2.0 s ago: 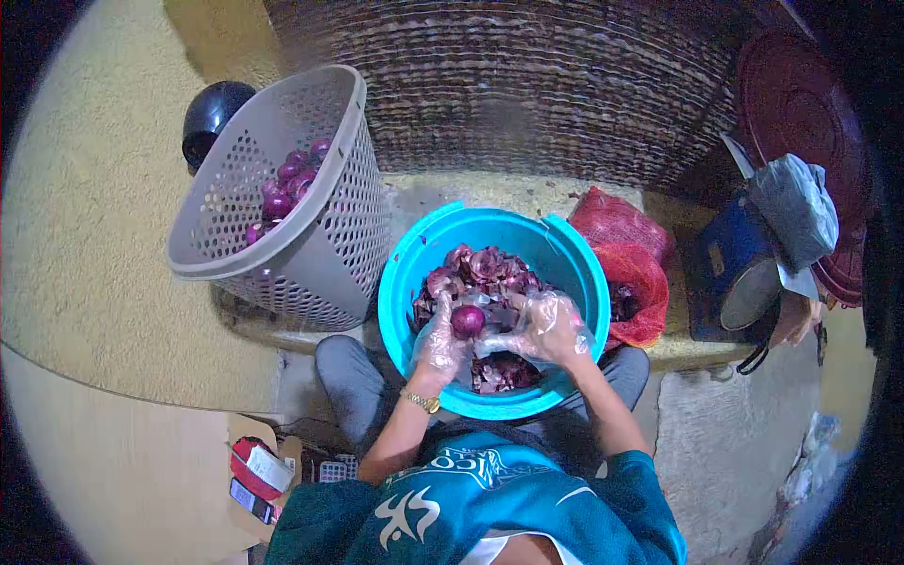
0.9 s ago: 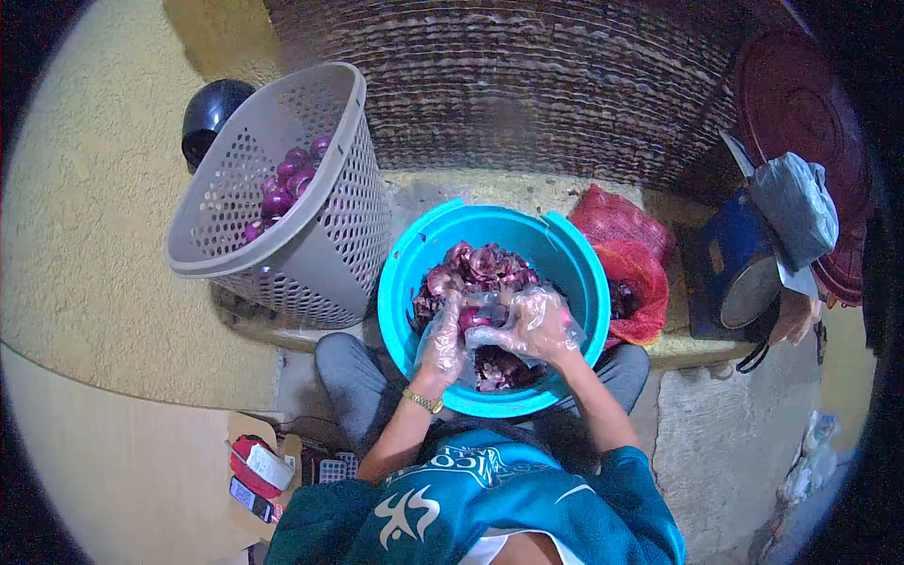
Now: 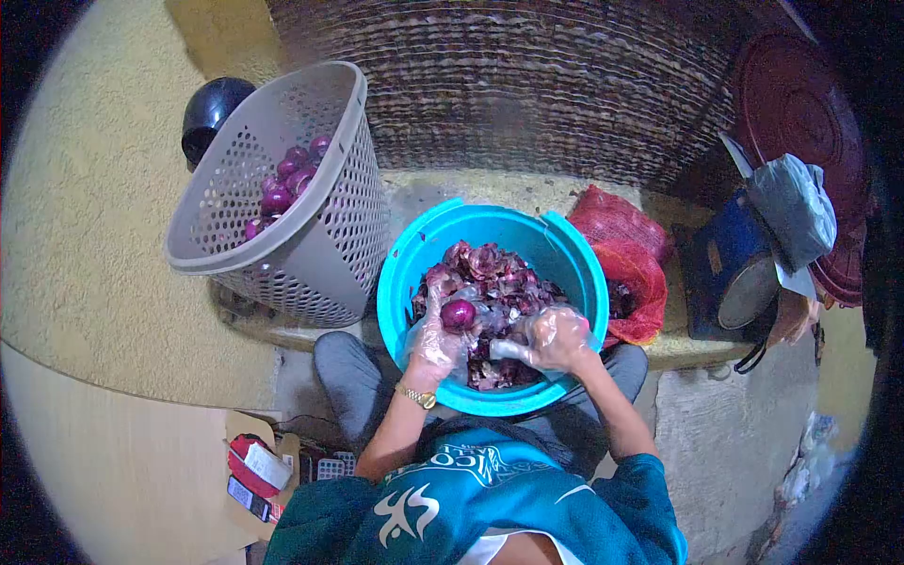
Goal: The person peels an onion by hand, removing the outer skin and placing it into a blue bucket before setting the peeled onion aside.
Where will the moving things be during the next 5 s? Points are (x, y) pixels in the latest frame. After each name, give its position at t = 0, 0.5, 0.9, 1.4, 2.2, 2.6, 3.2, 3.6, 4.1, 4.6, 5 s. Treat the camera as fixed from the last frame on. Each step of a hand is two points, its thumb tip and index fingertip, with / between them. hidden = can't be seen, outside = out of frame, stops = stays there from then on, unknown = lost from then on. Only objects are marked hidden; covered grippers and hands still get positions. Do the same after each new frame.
red onion: (458, 315) (467, 320) (469, 320) (460, 312) (479, 299) (483, 304) (485, 305) (476, 302) stops
small knife with pink handle: (508, 332) (495, 312) (492, 316) (503, 323) (512, 297) (511, 295) (513, 303) (506, 325) (524, 318) (507, 307) (504, 306)
left hand: (429, 289)/(456, 288) (437, 292)/(469, 294) (443, 292)/(476, 295) (429, 285)/(461, 288) (456, 280)/(488, 277) (458, 281)/(491, 279) (459, 289)/(488, 286) (447, 281)/(470, 279) (456, 293)/(469, 281) (465, 295)/(484, 279) (468, 299)/(475, 279)
right hand: (498, 358)/(533, 338) (481, 342)/(506, 306) (475, 342)/(499, 309) (489, 351)/(514, 329) (493, 328)/(524, 297) (491, 328)/(519, 289) (489, 326)/(518, 302) (492, 356)/(519, 335) (506, 339)/(535, 316) (481, 337)/(514, 303) (485, 328)/(509, 306)

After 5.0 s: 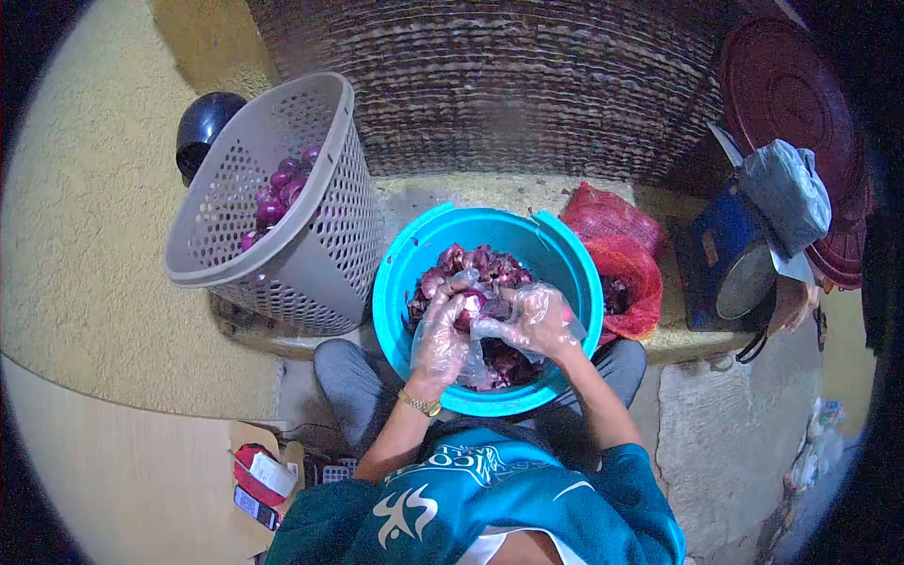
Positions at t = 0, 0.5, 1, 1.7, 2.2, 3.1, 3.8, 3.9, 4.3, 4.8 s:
left hand: (460, 302)/(467, 281) (460, 300)/(467, 280) (460, 300)/(468, 279) (448, 295)/(463, 279) (448, 293)/(465, 277) (448, 291)/(464, 276) (436, 279)/(465, 274) (434, 278)/(466, 273) (441, 284)/(465, 282) (442, 284)/(461, 285)

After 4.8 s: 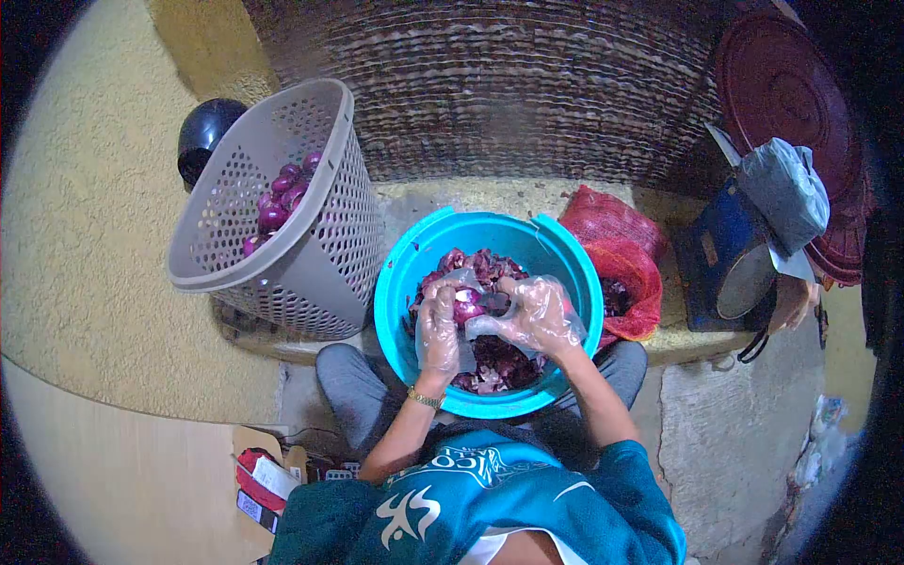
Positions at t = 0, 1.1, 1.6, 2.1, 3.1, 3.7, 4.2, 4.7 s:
left hand: (443, 287)/(461, 288) (426, 289)/(452, 282) (473, 328)/(430, 277) (450, 295)/(447, 280) (432, 293)/(451, 286) (421, 290)/(457, 287) (473, 333)/(433, 280) (459, 300)/(461, 283)
right hand: (472, 330)/(510, 303) (465, 333)/(499, 302) (467, 329)/(504, 309) (466, 325)/(499, 310) (470, 313)/(482, 312) (473, 336)/(510, 317) (467, 332)/(501, 301) (475, 318)/(498, 307)

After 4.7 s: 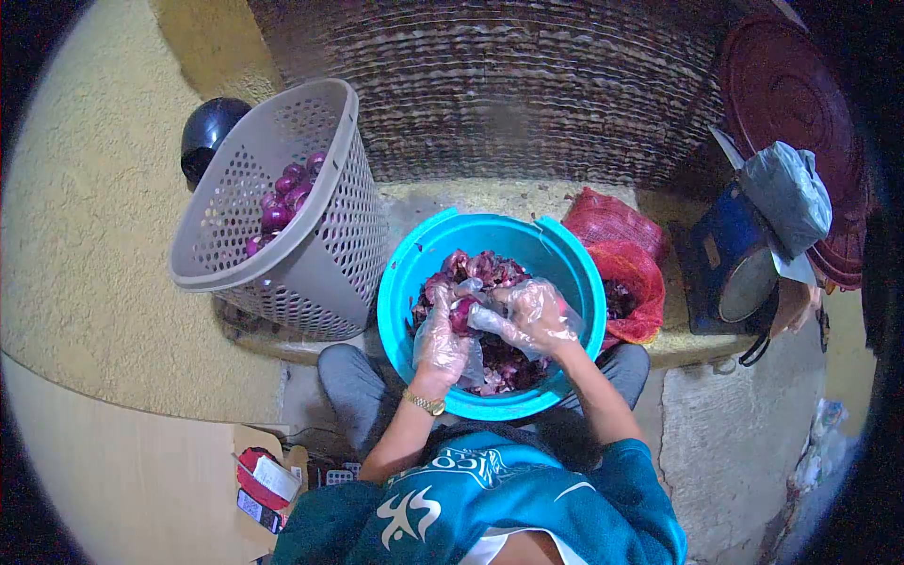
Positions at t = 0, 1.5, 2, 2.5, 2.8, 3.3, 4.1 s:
red onion: (465, 314) (466, 311) (468, 309) (463, 313) (465, 314) (452, 309) (444, 310)
small knife with pink handle: (493, 307) (494, 310) (493, 323) (522, 314) (494, 314) (496, 300) (501, 314)
left hand: (462, 302)/(465, 284) (441, 289)/(469, 283) (441, 304)/(467, 295) (440, 297)/(464, 287) (475, 326)/(459, 288) (439, 297)/(449, 279) (423, 292)/(439, 285)
right hand: (478, 320)/(501, 308) (469, 330)/(504, 314) (479, 344)/(498, 324) (505, 327)/(533, 317) (469, 339)/(503, 315) (485, 317)/(507, 304) (490, 335)/(522, 303)

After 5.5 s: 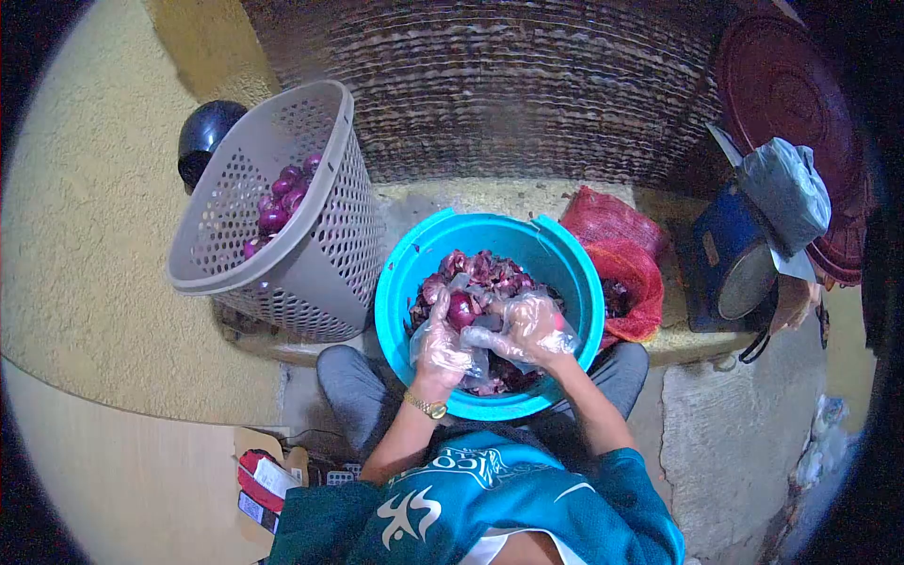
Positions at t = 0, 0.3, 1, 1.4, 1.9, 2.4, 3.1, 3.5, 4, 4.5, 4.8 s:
small knife with pink handle: (489, 321) (489, 307) (495, 308) (497, 309) (492, 310) (496, 324) (490, 300) (491, 306) stops
left hand: (443, 299)/(461, 283) (441, 300)/(460, 287) (441, 297)/(463, 285) (442, 297)/(463, 287) (467, 320)/(457, 284) (434, 295)/(454, 280) (451, 303)/(456, 283) (458, 305)/(462, 284) (451, 298)/(457, 280) stops
right hand: (467, 338)/(500, 322) (468, 333)/(506, 312) (478, 334)/(490, 324) (475, 336)/(511, 314) (467, 327)/(500, 319) (488, 346)/(508, 328) (465, 330)/(504, 302) (469, 326)/(507, 313) (471, 336)/(509, 318) (476, 319)/(500, 311) (477, 335)/(493, 316)

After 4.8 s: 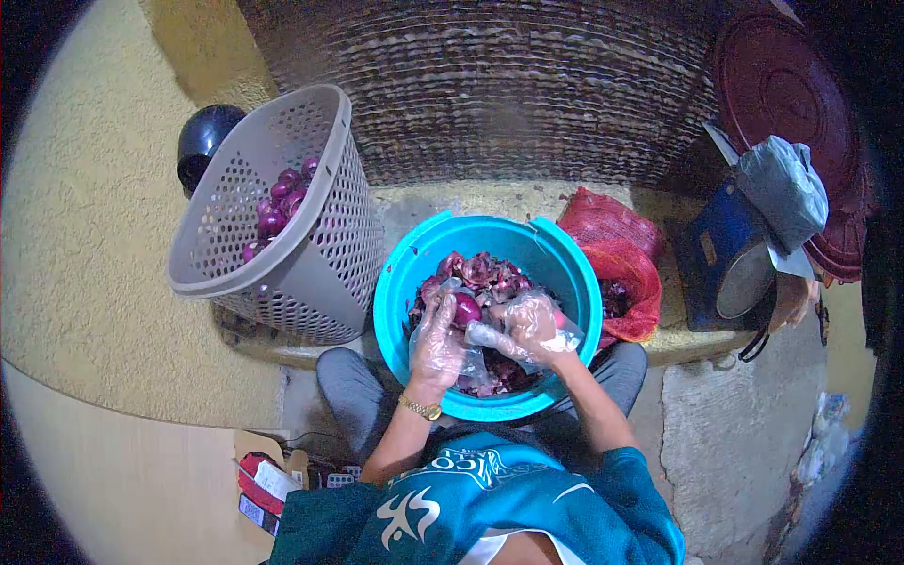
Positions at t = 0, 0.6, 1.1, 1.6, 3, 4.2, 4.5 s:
right hand: (475, 336)/(491, 317) (475, 340)/(522, 317) (478, 329)/(508, 318) (493, 355)/(523, 342) (474, 332)/(505, 319) (472, 330)/(508, 308) (475, 330)/(511, 301)

